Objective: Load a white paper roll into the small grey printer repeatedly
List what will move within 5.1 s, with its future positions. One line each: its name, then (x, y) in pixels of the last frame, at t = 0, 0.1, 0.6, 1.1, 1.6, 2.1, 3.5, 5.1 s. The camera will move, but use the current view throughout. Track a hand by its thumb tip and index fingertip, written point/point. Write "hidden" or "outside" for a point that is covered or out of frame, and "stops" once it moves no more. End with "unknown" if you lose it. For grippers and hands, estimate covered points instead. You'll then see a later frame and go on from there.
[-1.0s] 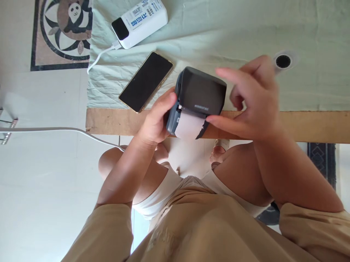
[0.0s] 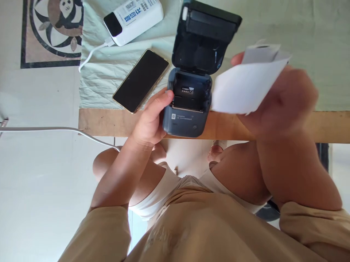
white paper roll with narrow core: (257, 73) (255, 67) (227, 88) (228, 92) stops
white paper roll with wide black core: (276, 64) (276, 64) (276, 64) (288, 57) (296, 52) (277, 68) hidden (191, 112)
left hand: (166, 80)/(181, 94) (161, 76)/(181, 90) (158, 78)/(178, 90) (164, 82)/(177, 94) (160, 77)/(180, 94) (159, 78)/(179, 93) (175, 87)/(181, 100) (190, 113)/(181, 88)
right hand: (244, 75)/(221, 66) (234, 75)/(232, 66) (223, 99)/(226, 76) unknown

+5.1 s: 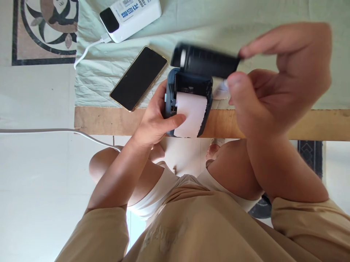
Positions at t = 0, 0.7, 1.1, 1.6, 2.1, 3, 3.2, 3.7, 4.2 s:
small grey printer with black lid: (189, 98) (188, 99) (191, 104) (188, 105) (189, 101) (187, 98) (185, 102) (188, 97) (181, 98)
white paper roll with wide black core: (191, 109) (186, 126) (186, 133) (184, 133) (186, 129) (183, 124) (180, 125) (188, 120) (178, 120)
left hand: (189, 111)/(180, 85) (183, 103)/(182, 88) (185, 101)/(189, 89) (186, 104)/(184, 95) (187, 96)/(185, 94) (169, 77)/(185, 85) (162, 77)/(180, 81) (169, 80)/(178, 88) (161, 82)/(168, 88)
right hand: (236, 69)/(228, 52) (193, 106)/(190, 90) (199, 117)/(201, 90) (202, 117)/(198, 88) (205, 117)/(202, 82) (200, 114)/(198, 86) (198, 115)/(199, 90) (199, 100)/(185, 71) (192, 105)/(168, 76)

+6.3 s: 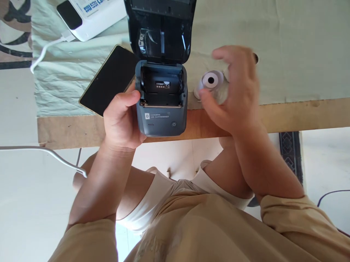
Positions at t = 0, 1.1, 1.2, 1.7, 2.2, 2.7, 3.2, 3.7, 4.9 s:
small grey printer with black lid: (162, 95) (167, 101) (166, 102) (164, 102) (164, 99) (167, 100) (167, 98) (166, 104) (172, 97)
white paper roll with narrow core: (210, 84) (171, 81) (171, 79) (167, 92) (164, 105) (173, 109) (170, 125) (162, 131) (172, 111)
left hand: (135, 81)/(153, 86) (145, 92)/(159, 84) (145, 92)/(160, 84) (145, 86)/(161, 84) (160, 105)/(161, 89) (166, 130)/(152, 69) (166, 122)/(153, 67) (154, 112)/(158, 83) (140, 81)/(160, 85)
right hand: (206, 92)/(205, 60) (179, 85)/(165, 87) (179, 87)/(169, 96) (185, 90)/(168, 101) (169, 130)/(167, 126) (160, 108)/(153, 70) (179, 108)/(173, 110) (164, 119)/(164, 75) (190, 82)/(191, 88)

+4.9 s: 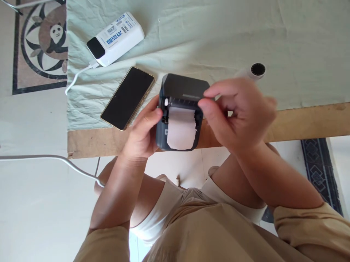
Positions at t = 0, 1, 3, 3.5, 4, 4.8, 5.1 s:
small grey printer with black lid: (182, 111) (177, 115) (180, 116) (176, 117) (178, 116) stops
white paper roll with narrow core: (182, 124) (250, 70) hidden hidden (201, 100) stops
white paper roll with wide black core: (252, 73) hidden (204, 100) (177, 114) (180, 123) (180, 138) (179, 140)
left hand: (153, 98)/(171, 99) (160, 102)/(171, 95) (160, 106)/(173, 95) (160, 106)/(170, 97) (173, 127)/(171, 93) (173, 129)/(168, 93) (165, 117)/(168, 98)
right hand: (198, 98)/(199, 102) (229, 82)/(212, 67) (194, 113)/(213, 88) (181, 112)/(182, 118) (195, 126)/(187, 115) (187, 122)/(188, 125) (183, 124)/(181, 89)

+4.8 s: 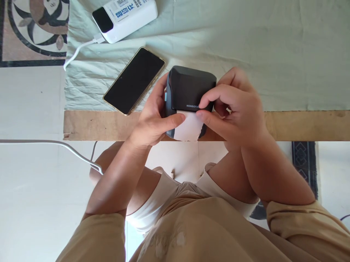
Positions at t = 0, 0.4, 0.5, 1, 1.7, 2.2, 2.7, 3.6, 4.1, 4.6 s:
small grey printer with black lid: (190, 100) (189, 100) (189, 102) (189, 101) (187, 102) (192, 97) (194, 107) (182, 97) stops
white paper roll with narrow core: (223, 82) (223, 82) (223, 82) (223, 82) (223, 82) (223, 82) (223, 82) (223, 82) (230, 98) (227, 86)
white paper roll with wide black core: (189, 125) (187, 128) (187, 129) (187, 129) (183, 129) (194, 107) (198, 115) (285, 60) (279, 75) (279, 75)
left hand: (185, 115)/(182, 77) (177, 101)/(179, 84) (177, 102)/(182, 84) (173, 102)/(183, 80) (163, 76)/(178, 82) (178, 89)/(190, 82) (183, 105)/(198, 88) (150, 65)/(179, 82) (157, 66)/(178, 88) (149, 68)/(174, 85)
right hand: (198, 110)/(199, 113) (194, 111)/(197, 73) (192, 113)/(192, 77) (188, 115)/(190, 84) (194, 116)/(192, 94) (242, 82)/(243, 85) (203, 111)/(195, 105) (259, 79)/(281, 55) (220, 93)/(231, 80) (218, 104)/(219, 70)

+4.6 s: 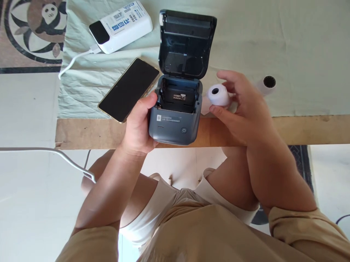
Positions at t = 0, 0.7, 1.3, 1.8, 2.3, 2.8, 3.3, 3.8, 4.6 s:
small grey printer with black lid: (177, 106) (179, 106) (183, 109) (184, 112) (185, 113) (184, 113) (181, 108) (186, 108) (186, 112)
white paper roll with narrow core: (218, 97) (237, 81) (226, 86) (199, 97) (195, 98) (191, 105) (182, 115) (184, 125) (182, 139)
left hand: (144, 80)/(169, 94) (158, 85)/(176, 90) (168, 96)/(181, 89) (173, 97)/(180, 91) (173, 94)/(180, 90) (173, 94)/(179, 95) (175, 105)/(173, 85) (181, 122)/(175, 86) (174, 114)/(180, 97)
right hand: (212, 112)/(211, 80) (220, 96)/(235, 65) (214, 104)/(228, 85) (200, 107)/(203, 100) (197, 106)/(204, 105) (203, 106)/(209, 113) (188, 140)/(194, 139) (211, 107)/(209, 103) (190, 131)/(188, 88)

